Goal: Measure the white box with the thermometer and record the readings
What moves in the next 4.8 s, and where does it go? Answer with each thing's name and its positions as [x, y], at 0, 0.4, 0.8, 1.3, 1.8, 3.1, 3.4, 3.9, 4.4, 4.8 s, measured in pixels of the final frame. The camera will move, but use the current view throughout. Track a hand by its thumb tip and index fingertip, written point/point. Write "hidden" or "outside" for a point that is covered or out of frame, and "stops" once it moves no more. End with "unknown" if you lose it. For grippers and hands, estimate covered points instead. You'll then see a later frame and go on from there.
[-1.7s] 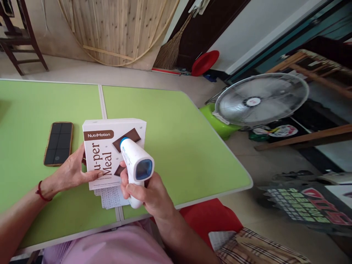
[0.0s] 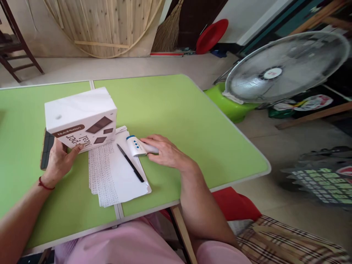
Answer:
black pen: [130, 163] [130, 163] [119, 158] [124, 164] [134, 158] stops
left hand: [83, 144]/[76, 137] [105, 175]/[106, 167] [117, 199]/[120, 175] stops
right hand: [149, 152]/[136, 141] [134, 163]/[123, 161] [127, 163]/[117, 163] [129, 156]/[118, 155] [122, 156]/[122, 159] [121, 156]/[122, 160] [121, 157]/[123, 162] [121, 156]/[123, 160] stops

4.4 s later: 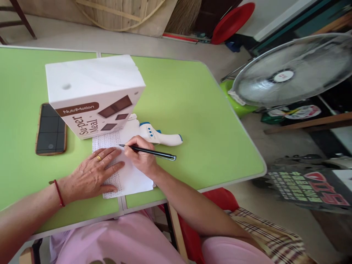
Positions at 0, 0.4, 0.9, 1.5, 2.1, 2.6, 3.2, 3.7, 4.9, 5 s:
white NutriMotion box: [95, 97] [95, 97] [95, 97] [95, 97] [95, 97] [101, 115] [107, 131] stops
white and blue infrared thermometer: [159, 137] [159, 137] [159, 137] [159, 137] [159, 137] [159, 137] [159, 137] [152, 136] [139, 166] [140, 166]
black pen: [148, 152] [149, 150] [151, 151] [148, 151] [139, 161] [136, 153] [138, 165] stops
left hand: [118, 188]/[123, 164] [118, 188]/[123, 164] [118, 188]/[123, 164] [117, 188]/[123, 164] [106, 166]/[95, 155] unknown
right hand: [127, 146]/[129, 150] [128, 145]/[130, 149] [129, 145]/[131, 150] [127, 145]/[129, 150] [140, 146]/[126, 144] [135, 171]/[130, 165] [138, 168]/[130, 161] [156, 143]/[149, 130] [121, 175]/[124, 168] [122, 176]/[125, 171]

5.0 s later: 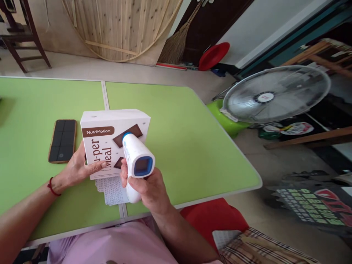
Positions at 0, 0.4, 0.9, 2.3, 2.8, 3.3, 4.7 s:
white NutriMotion box: [113, 144] [112, 144] [112, 144] [112, 143] [100, 119] [109, 124] [109, 124]
white and blue infrared thermometer: [136, 163] [137, 163] [136, 163] [151, 158] [150, 158] [151, 158] [161, 154]
black pen: [139, 175] [139, 175] [139, 175] [139, 175] [139, 175] [139, 175] [150, 175]
left hand: [107, 162]/[103, 153] [107, 162]/[104, 153] [106, 162]/[103, 154] [104, 164]/[98, 148] [98, 145]/[91, 132] unknown
right hand: [124, 179]/[127, 176] [125, 179]/[127, 177] [124, 179]/[127, 177] [156, 163]/[146, 152] [154, 164]/[145, 151] [153, 165]/[143, 149] [131, 170]/[125, 175]

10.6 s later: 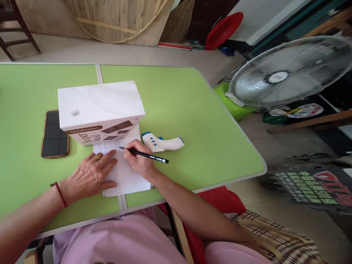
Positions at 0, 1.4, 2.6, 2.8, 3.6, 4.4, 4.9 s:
white NutriMotion box: [101, 113] hidden [111, 128] [112, 128] [110, 128] stops
white and blue infrared thermometer: [162, 144] [162, 144] [159, 143] [200, 139] [132, 148] [132, 148] [159, 147]
black pen: [144, 154] [135, 162] [131, 169] stops
right hand: [125, 149]/[128, 152] [135, 167]/[130, 165] [163, 150]/[158, 136] [167, 154]/[171, 137] [116, 163]/[120, 158] [115, 163]/[119, 158] [148, 164]/[146, 148]

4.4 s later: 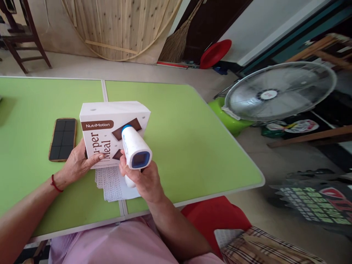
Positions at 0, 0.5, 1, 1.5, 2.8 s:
white NutriMotion box: [113, 135] [113, 136] [112, 133] [109, 123] [111, 124]
white and blue infrared thermometer: [134, 153] [159, 153] [149, 152] [154, 149] [154, 149]
black pen: [133, 171] [133, 171] [133, 171] [133, 171] [145, 164]
left hand: [104, 153]/[100, 147] [105, 155]/[97, 141] [102, 153]/[94, 144] [99, 145]/[90, 136] [116, 191]/[118, 173]
right hand: [118, 167]/[122, 163] [149, 169]/[147, 154] [152, 158]/[145, 147] [142, 155]/[133, 154] [126, 161]/[127, 160]

